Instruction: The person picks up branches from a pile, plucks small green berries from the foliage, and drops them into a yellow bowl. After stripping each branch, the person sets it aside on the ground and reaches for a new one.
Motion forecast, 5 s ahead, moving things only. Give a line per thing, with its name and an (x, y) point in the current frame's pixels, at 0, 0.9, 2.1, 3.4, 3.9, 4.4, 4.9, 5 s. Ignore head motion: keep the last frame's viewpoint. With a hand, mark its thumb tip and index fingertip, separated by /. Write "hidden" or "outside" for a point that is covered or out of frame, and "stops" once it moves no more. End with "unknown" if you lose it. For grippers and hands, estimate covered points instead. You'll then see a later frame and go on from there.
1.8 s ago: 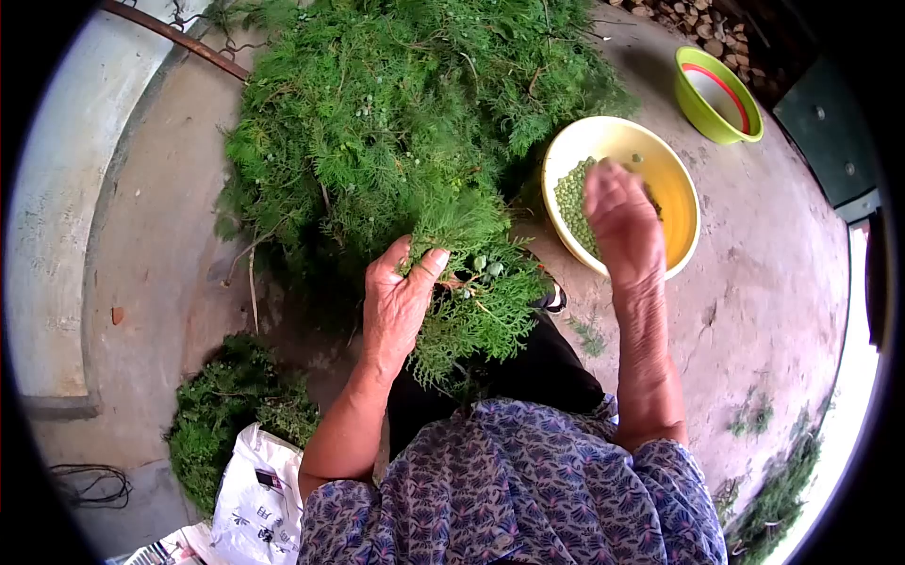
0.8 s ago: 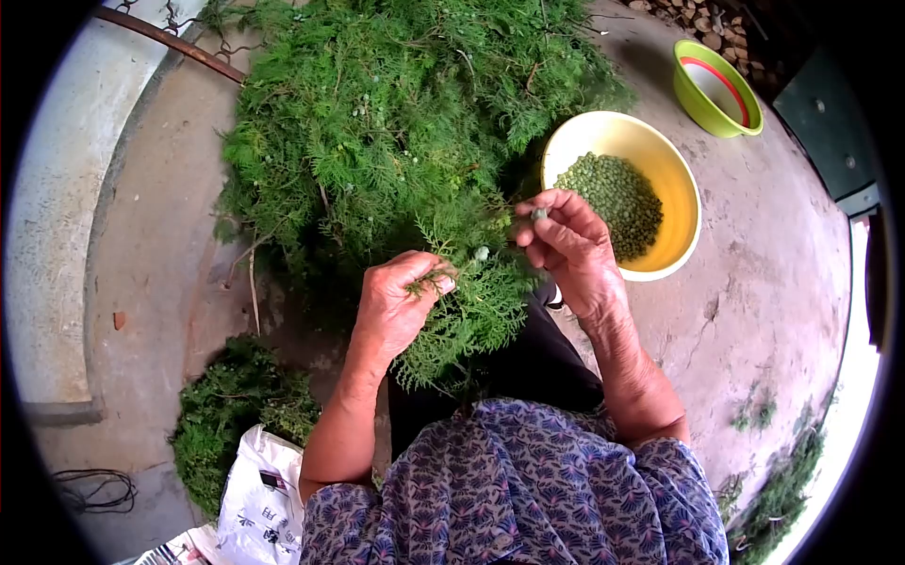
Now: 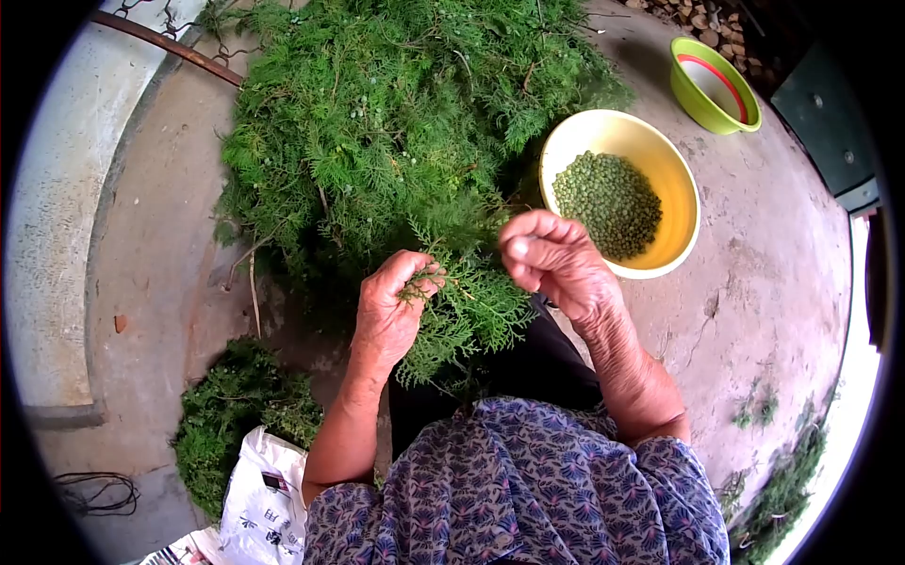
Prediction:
large forked cypress branch: (464, 297) (461, 299) (443, 272) (431, 282) (404, 293) (398, 331) (394, 316) (393, 284)
left hand: (434, 280)/(435, 263) (437, 286)/(442, 275) (403, 244)/(401, 241) (391, 245)/(392, 248) (332, 253)/(332, 260) (285, 304)/(293, 311) (287, 285)/(295, 284) (287, 275)/(295, 265)
right hand: (515, 242)/(508, 235) (500, 269)/(478, 252) (463, 282)/(454, 269) (438, 261)/(448, 185) (484, 230)/(473, 215) (489, 279)/(495, 267) (476, 338)/(473, 310) (468, 301)/(460, 274)

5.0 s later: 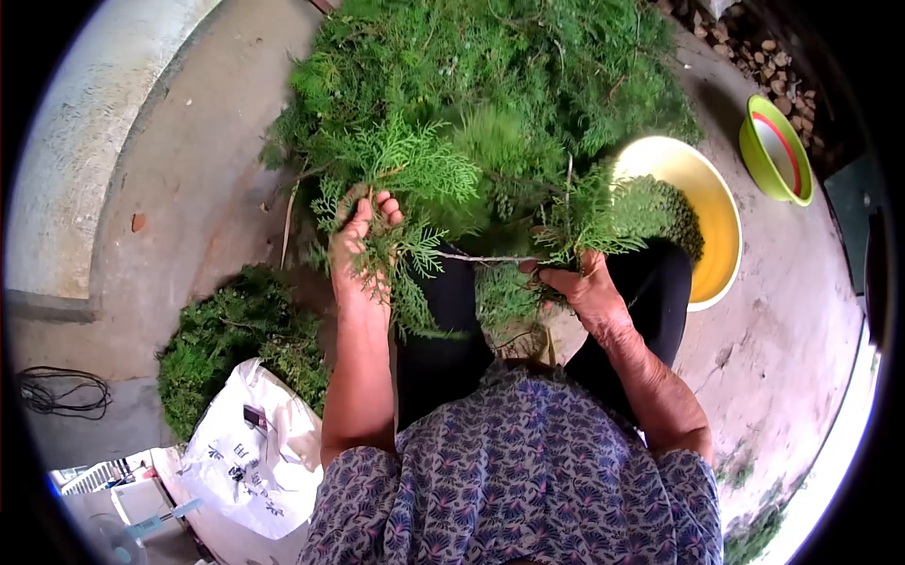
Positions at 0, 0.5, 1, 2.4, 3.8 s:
large forked cypress branch: (474, 240) (513, 183) (550, 157) (499, 214) (563, 159)
left hand: (361, 201)/(370, 193) (378, 219)/(373, 205) (400, 235)/(404, 226) (374, 119)/(382, 114) (483, 235)/(492, 227)
right hand: (544, 277)/(538, 250) (596, 219)/(586, 206) (624, 201)/(617, 179) (599, 290)/(593, 279) (620, 174)/(615, 161)

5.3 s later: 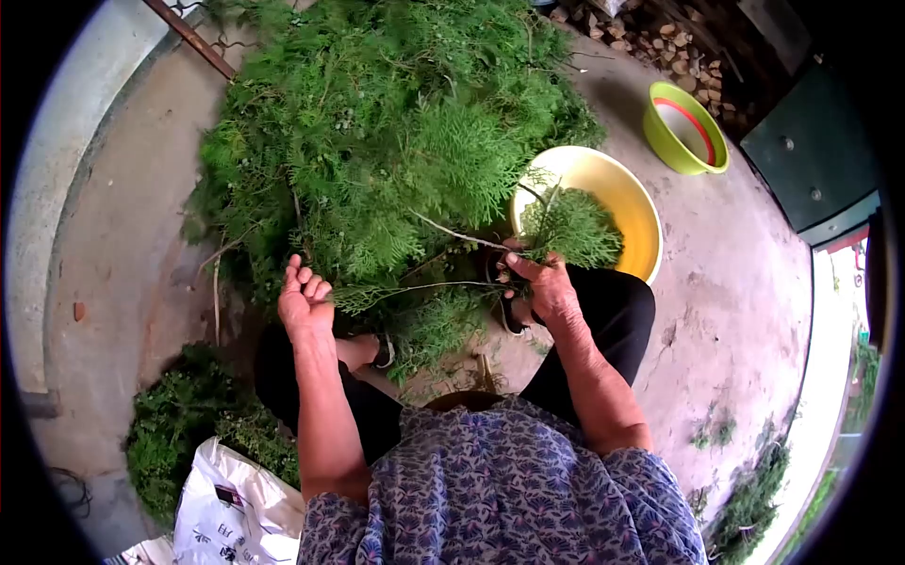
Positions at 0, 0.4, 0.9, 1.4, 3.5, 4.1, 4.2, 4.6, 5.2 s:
large forked cypress branch: (467, 226) (431, 225) (391, 259) (386, 276) hidden hidden hidden hidden hidden
left hand: (290, 261)/(297, 254) (367, 246)/(307, 208) (289, 255)/(301, 243) (287, 253)/(288, 250) (346, 229)/(350, 228) (310, 218)/(314, 217) (300, 212)/(304, 211) (300, 187)/(305, 185) (277, 195)/(284, 192)
right hand: (512, 257)/(509, 248) (489, 303)/(483, 269) (486, 287)/(488, 265) (497, 284)/(498, 266) (636, 401)/(637, 401) (672, 282)/(668, 274) (655, 240)/(651, 229) (474, 265)/(472, 265) (483, 239)/(487, 236)

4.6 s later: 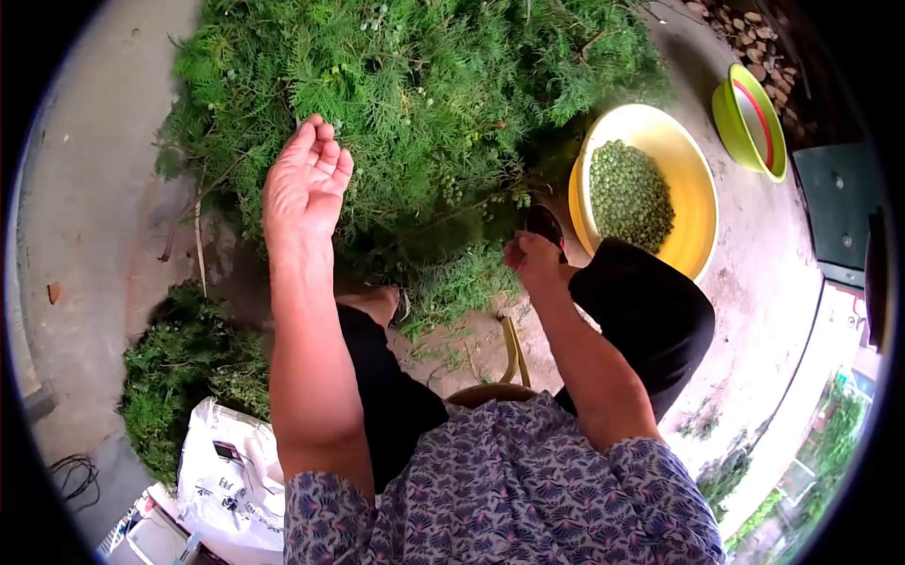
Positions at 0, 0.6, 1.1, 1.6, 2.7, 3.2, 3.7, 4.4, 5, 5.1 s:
small cypress sprig with berry cluster: hidden hidden (478, 130) (371, 88) (435, 86) (458, 85) (465, 86) stops
left hand: (306, 124)/(314, 120) (267, 139)/(280, 131) (380, 130)/(388, 128) (363, 80)/(371, 74) (451, 82)/(440, 72) (465, 90)/(465, 86) (467, 100)/(460, 114) (476, 102)/(466, 113) (478, 98)/(471, 111) (470, 92)/(464, 110)
right hand: (527, 230)/(523, 228) (532, 188)/(536, 184) (549, 151)/(549, 161) (443, 217)/(436, 231) (504, 111)/(495, 108) (551, 61)/(528, 65) (519, 85)/(505, 79) (578, 41)/(562, 51) (558, 55)/(547, 60) (567, 52)/(553, 62)

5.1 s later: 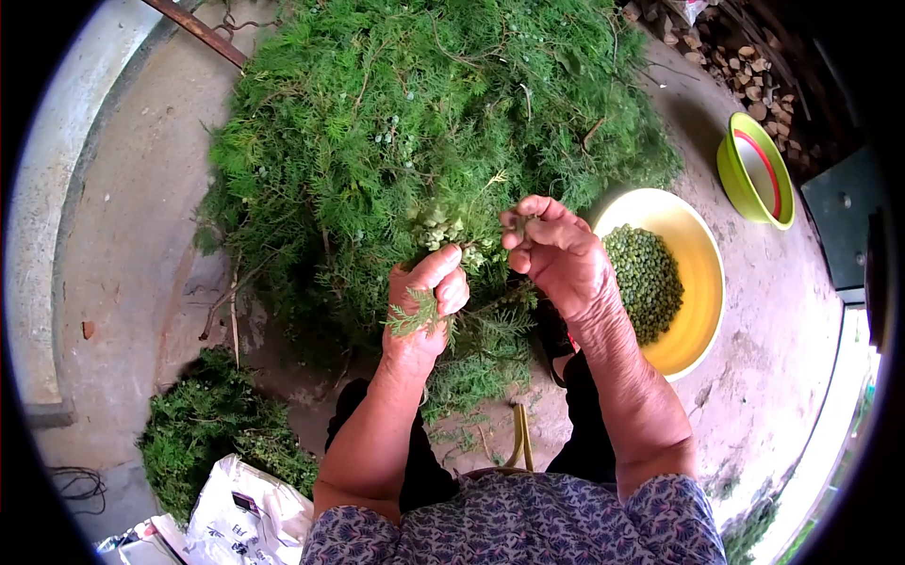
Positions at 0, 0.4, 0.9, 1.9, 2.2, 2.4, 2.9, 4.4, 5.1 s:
small cypress sprig with berry cluster: (450, 242) (457, 243) (452, 242) (457, 245) (455, 245) (454, 244) (461, 255) (509, 502) (501, 485)
left hand: (452, 251)/(448, 267) (461, 253)/(460, 260) (460, 253)/(461, 258) (456, 251)/(458, 272) (461, 257)/(464, 260) (459, 257)/(464, 256) (471, 272)/(477, 270) (511, 513)/(527, 504) (516, 497)/(518, 491)
right hand: (536, 203)/(525, 212) (502, 237)/(496, 247) (498, 241)/(496, 246) (474, 267)/(473, 238) (473, 268)/(476, 245) (471, 269)/(473, 247) (482, 286)/(483, 259) (741, 342)/(732, 328) (525, 497)/(532, 482)

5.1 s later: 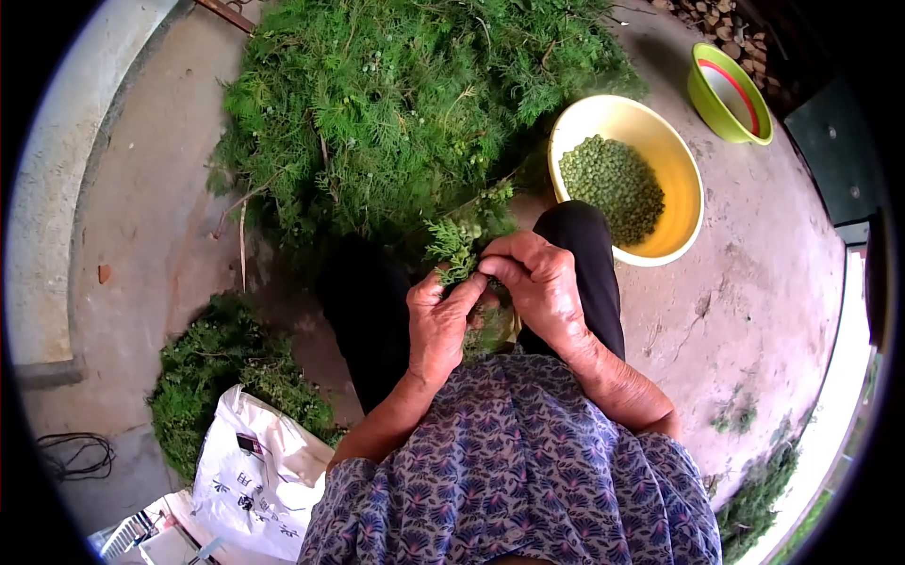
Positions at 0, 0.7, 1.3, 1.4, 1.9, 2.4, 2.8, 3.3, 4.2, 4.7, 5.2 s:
small cypress sprig with berry cluster: (460, 257) (470, 253) (482, 252) (480, 253) (493, 251) (503, 252) (500, 248) (507, 257) (504, 270) (505, 267) (504, 278)
left hand: (479, 277)/(480, 272) (483, 275)/(488, 268) (484, 274)/(493, 272) (486, 275)/(494, 275) (500, 279)/(495, 288) (506, 278)/(491, 290) (501, 273)/(493, 283) (509, 286)/(498, 284) stops
right hand: (485, 268)/(491, 254) (502, 251)/(500, 257) (525, 253)/(518, 237) (515, 259)/(508, 239) (504, 268)/(509, 243) (522, 260)/(520, 252) (565, 243)/(548, 235) (518, 277)/(509, 252) (532, 260)/(522, 260) (546, 255)/(536, 244) (518, 281)/(517, 263)

